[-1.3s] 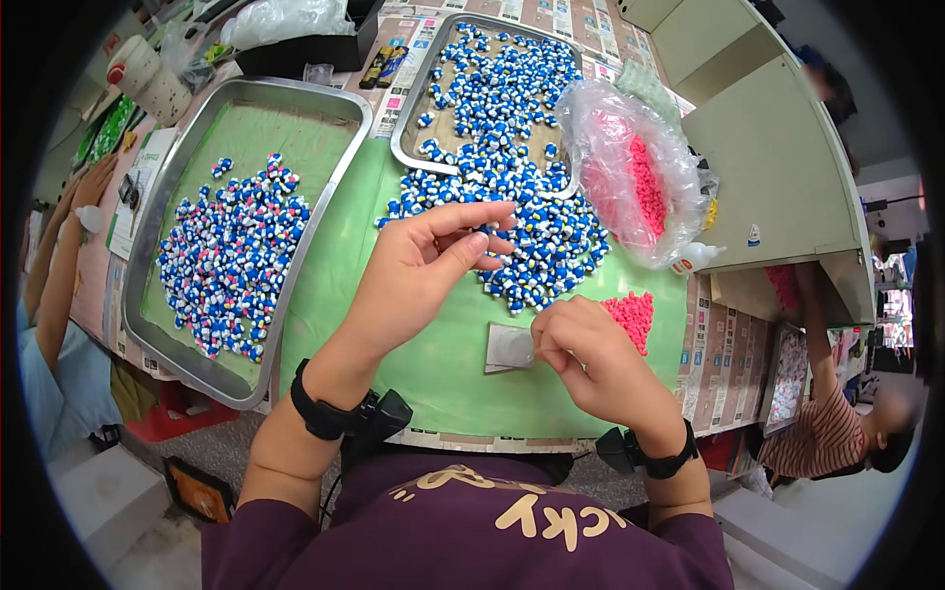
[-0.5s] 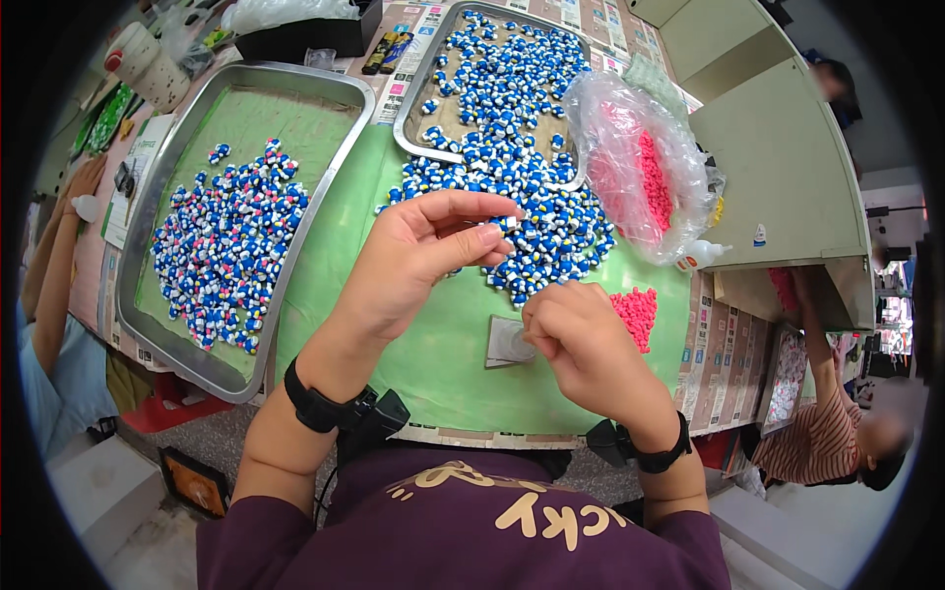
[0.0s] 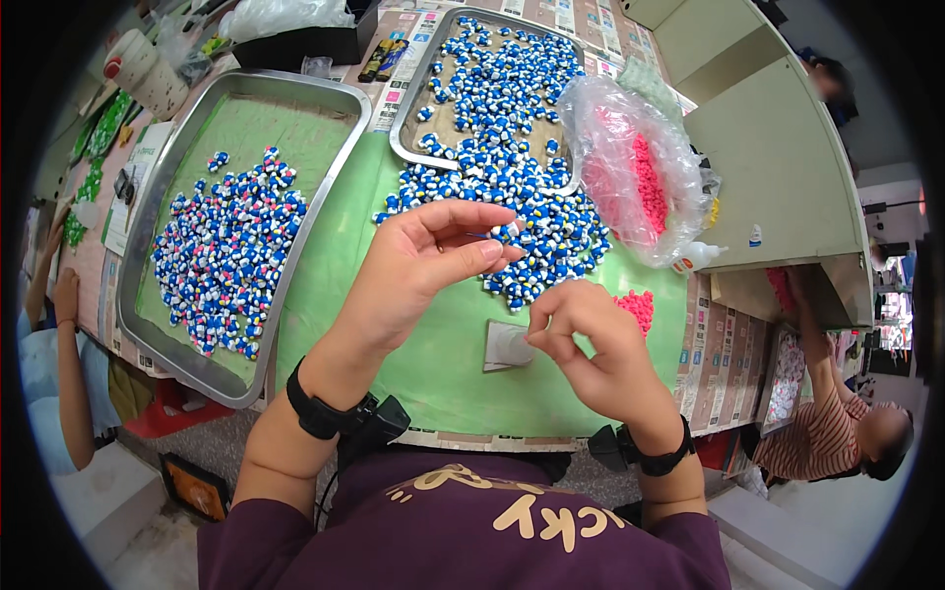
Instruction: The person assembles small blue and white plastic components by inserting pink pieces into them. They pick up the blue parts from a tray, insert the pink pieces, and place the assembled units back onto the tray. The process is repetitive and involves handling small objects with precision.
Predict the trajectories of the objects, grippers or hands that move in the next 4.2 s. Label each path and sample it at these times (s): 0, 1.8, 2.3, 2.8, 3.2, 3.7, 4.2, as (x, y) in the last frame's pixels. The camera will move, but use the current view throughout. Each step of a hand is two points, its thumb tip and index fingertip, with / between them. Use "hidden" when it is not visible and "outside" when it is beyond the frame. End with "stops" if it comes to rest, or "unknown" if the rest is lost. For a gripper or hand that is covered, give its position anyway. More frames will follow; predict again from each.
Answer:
tiny pink plastic piece: hidden hidden hidden (539, 294) (546, 292) (540, 305) (535, 319)
left hand: (497, 246)/(506, 215) (431, 225)/(426, 203) (475, 283)/(469, 270) (528, 290)/(542, 290) (528, 294)/(539, 285) (496, 256)/(508, 225) (504, 264)/(512, 226)
right hand: (552, 342)/(565, 346) (599, 309)/(599, 310) (597, 306)/(597, 304) (556, 300)/(567, 302) (556, 293)/(580, 298) (551, 340)/(548, 340) (553, 323)/(577, 330)

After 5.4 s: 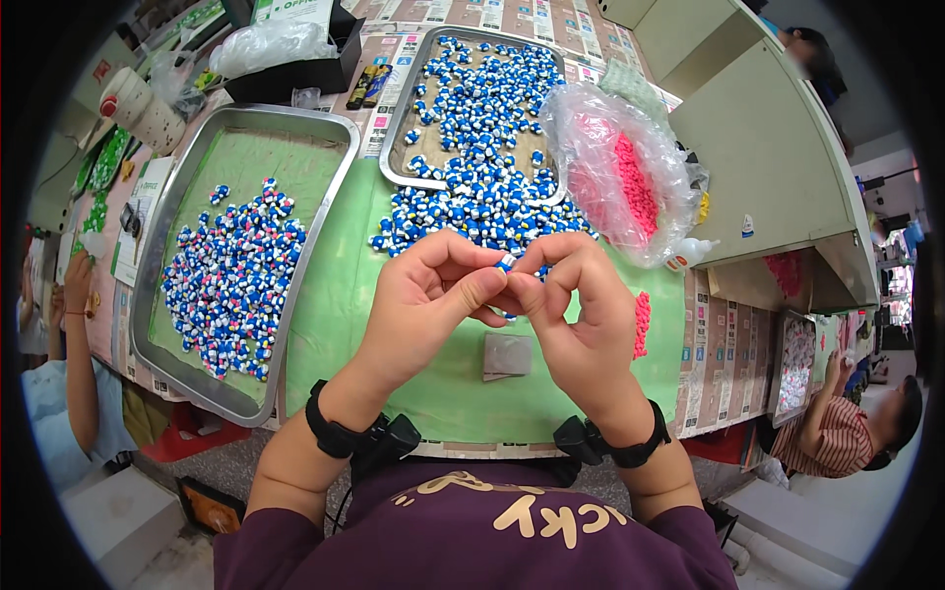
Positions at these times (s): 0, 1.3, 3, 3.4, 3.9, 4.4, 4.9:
tiny pink plastic piece: hidden hidden hidden hidden (518, 291) (530, 308) hidden
left hand: (494, 277)/(496, 261) (447, 291)/(452, 271) (458, 375)/(460, 362) (486, 319)/(501, 312) (507, 293)/(512, 292) (510, 307)/(513, 293) (456, 239)/(466, 205)
right hand: (517, 279)/(553, 297) (604, 296)/(606, 297) (597, 299)/(601, 297) (553, 300)/(579, 303) (530, 298)/(558, 304) (540, 306)/(574, 306) (549, 353)/(541, 353)

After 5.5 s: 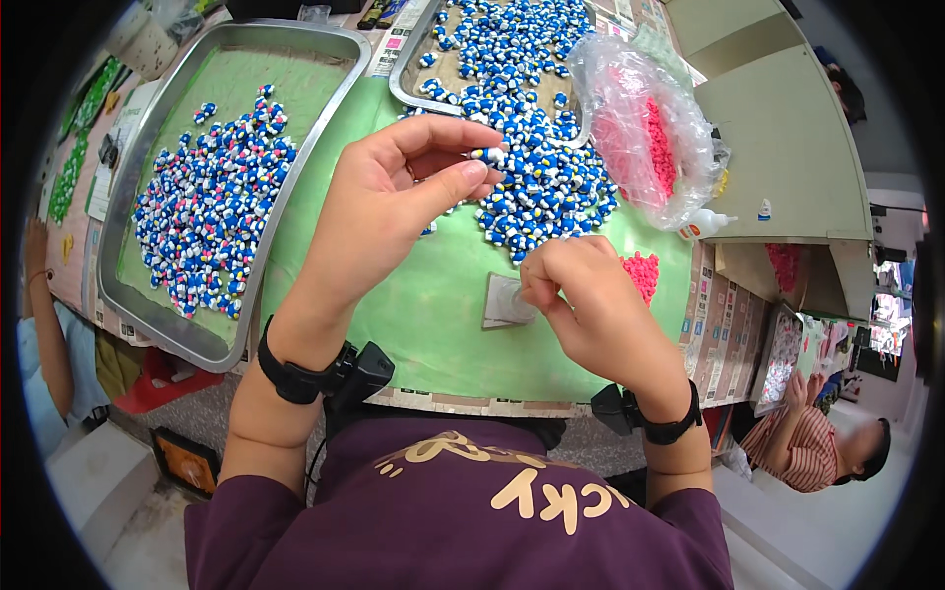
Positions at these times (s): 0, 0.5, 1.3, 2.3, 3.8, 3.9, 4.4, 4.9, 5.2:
small white glue bottle: (709, 223) (709, 223) (709, 223) (709, 223) (587, 289) (586, 288) (585, 291) (576, 297) (577, 297)
blue and white plastic figure: (492, 156) (513, 183) (519, 193) (482, 222) (316, 81) stops
tiny pink plastic piece: hidden (555, 257) (536, 205) hidden hidden hidden hidden hidden hidden
left hand: (479, 168)/(493, 135) (502, 195)/(514, 159) (497, 171)/(525, 175) (500, 226)/(519, 202) (505, 154)/(502, 134) (508, 156)/(504, 135) (502, 126)/(521, 110) (479, 109)/(492, 87) (479, 110)/(489, 84)
right hand: (548, 293)/(549, 293) (570, 264)/(604, 272) (546, 213)/(582, 230) (670, 237)/(696, 249) (593, 298)/(592, 266) (598, 294)/(590, 267) (611, 283)/(594, 267) (600, 296)/(593, 285) (599, 297)/(594, 285)

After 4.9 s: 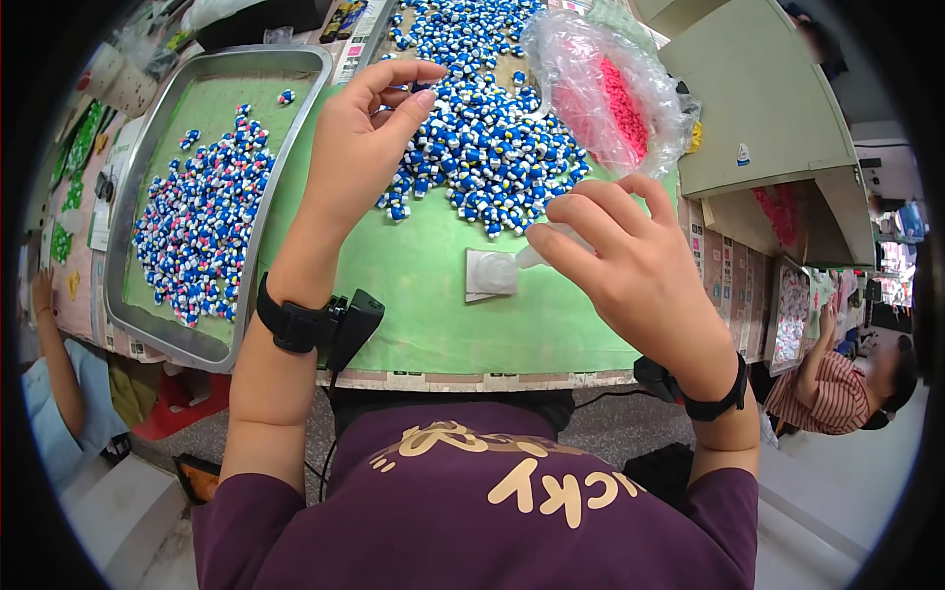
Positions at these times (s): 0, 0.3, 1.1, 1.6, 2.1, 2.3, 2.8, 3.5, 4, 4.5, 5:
small white glue bottle: (540, 252) (541, 252) (560, 244) (689, 171) (679, 191) (682, 181) (687, 176) stops
blue and white plastic figure: (421, 87) (422, 85) (419, 88) (436, 121) (425, 121) (420, 120) (427, 143) hidden hidden (448, 142) (434, 139)
tiny pink plastic piece: hidden hidden hidden hidden hidden hidden hidden (567, 225) (514, 215) hidden hidden
left hand: (430, 94)/(441, 73) (430, 96)/(436, 71) (427, 96)/(426, 65) (424, 124)/(435, 105) (414, 115)/(430, 110) (424, 122)/(435, 110) (425, 145)/(441, 130) (487, 195)/(504, 185) (501, 211)/(508, 210) (446, 146)/(459, 115) (439, 149)/(447, 119)
right hand: (573, 254)/(562, 242) (572, 255)/(563, 241) (580, 251)/(566, 225) (675, 179)/(693, 159) (671, 198)/(687, 181) (669, 190)/(689, 174) (600, 238)/(603, 235) (580, 228)/(598, 224) (525, 220)/(554, 218) (552, 274)/(556, 273) (535, 288)/(541, 286)

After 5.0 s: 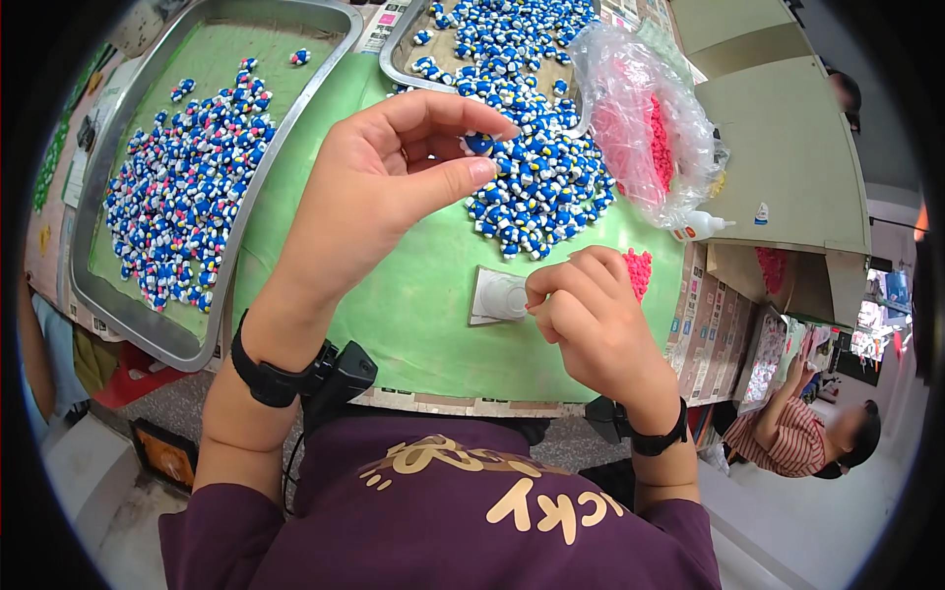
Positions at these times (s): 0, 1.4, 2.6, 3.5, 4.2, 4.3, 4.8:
blue and white plastic figure: (480, 145) (525, 198) (534, 229) hidden hidden hidden hidden
tiny pink plastic piece: hidden hidden hidden hidden (594, 265) (585, 261) (556, 253)
left hand: (485, 159)/(498, 124) (504, 166)/(532, 180) (523, 221)/(529, 205) (448, 149)/(456, 133) (505, 203)/(519, 189) (521, 209)/(542, 201) (545, 248)/(546, 255)
right hand: (547, 320)/(555, 321) (572, 230)/(613, 257) (562, 247)/(611, 249) (593, 262)/(597, 262) (608, 260)/(628, 266) (604, 253)/(630, 268) (569, 262)/(608, 274)

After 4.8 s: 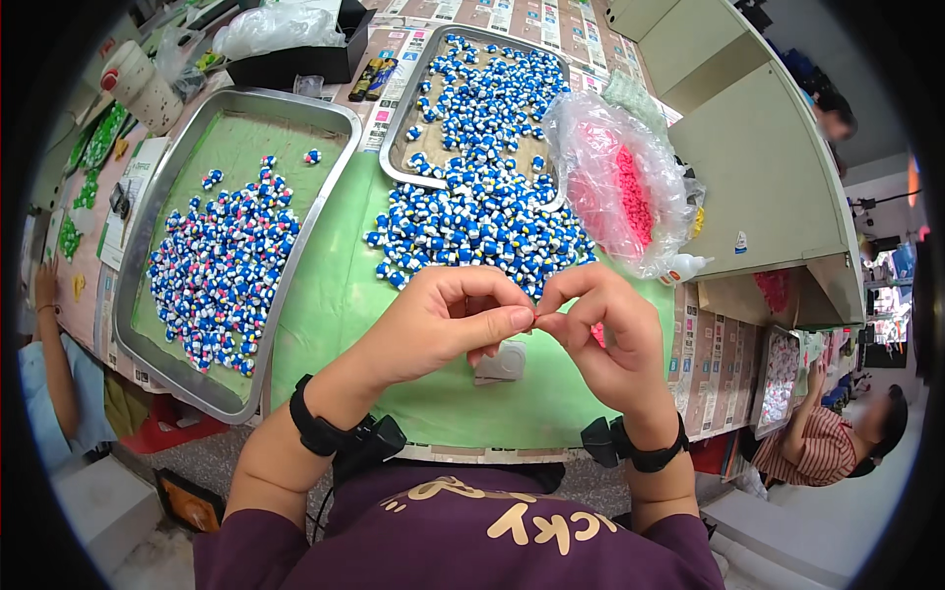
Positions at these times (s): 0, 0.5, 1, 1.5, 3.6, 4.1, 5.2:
blue and white plastic figure: hidden hidden (494, 270) (486, 240) hidden hidden hidden
tiny pink plastic piece: (534, 319) (536, 318) (536, 350) (523, 366) hidden hidden hidden
left hand: (524, 316)/(528, 322) (528, 313)/(530, 318) (500, 283)/(502, 256) (482, 255)/(492, 227) (225, 175)/(217, 165) (483, 312)/(496, 297) (531, 325)/(543, 328)
right hand: (548, 324)/(577, 332) (553, 323)/(576, 330) (561, 356)/(566, 358) (545, 376)/(549, 377) (617, 319)/(623, 319) (595, 332)/(593, 333) (546, 332)/(574, 337)

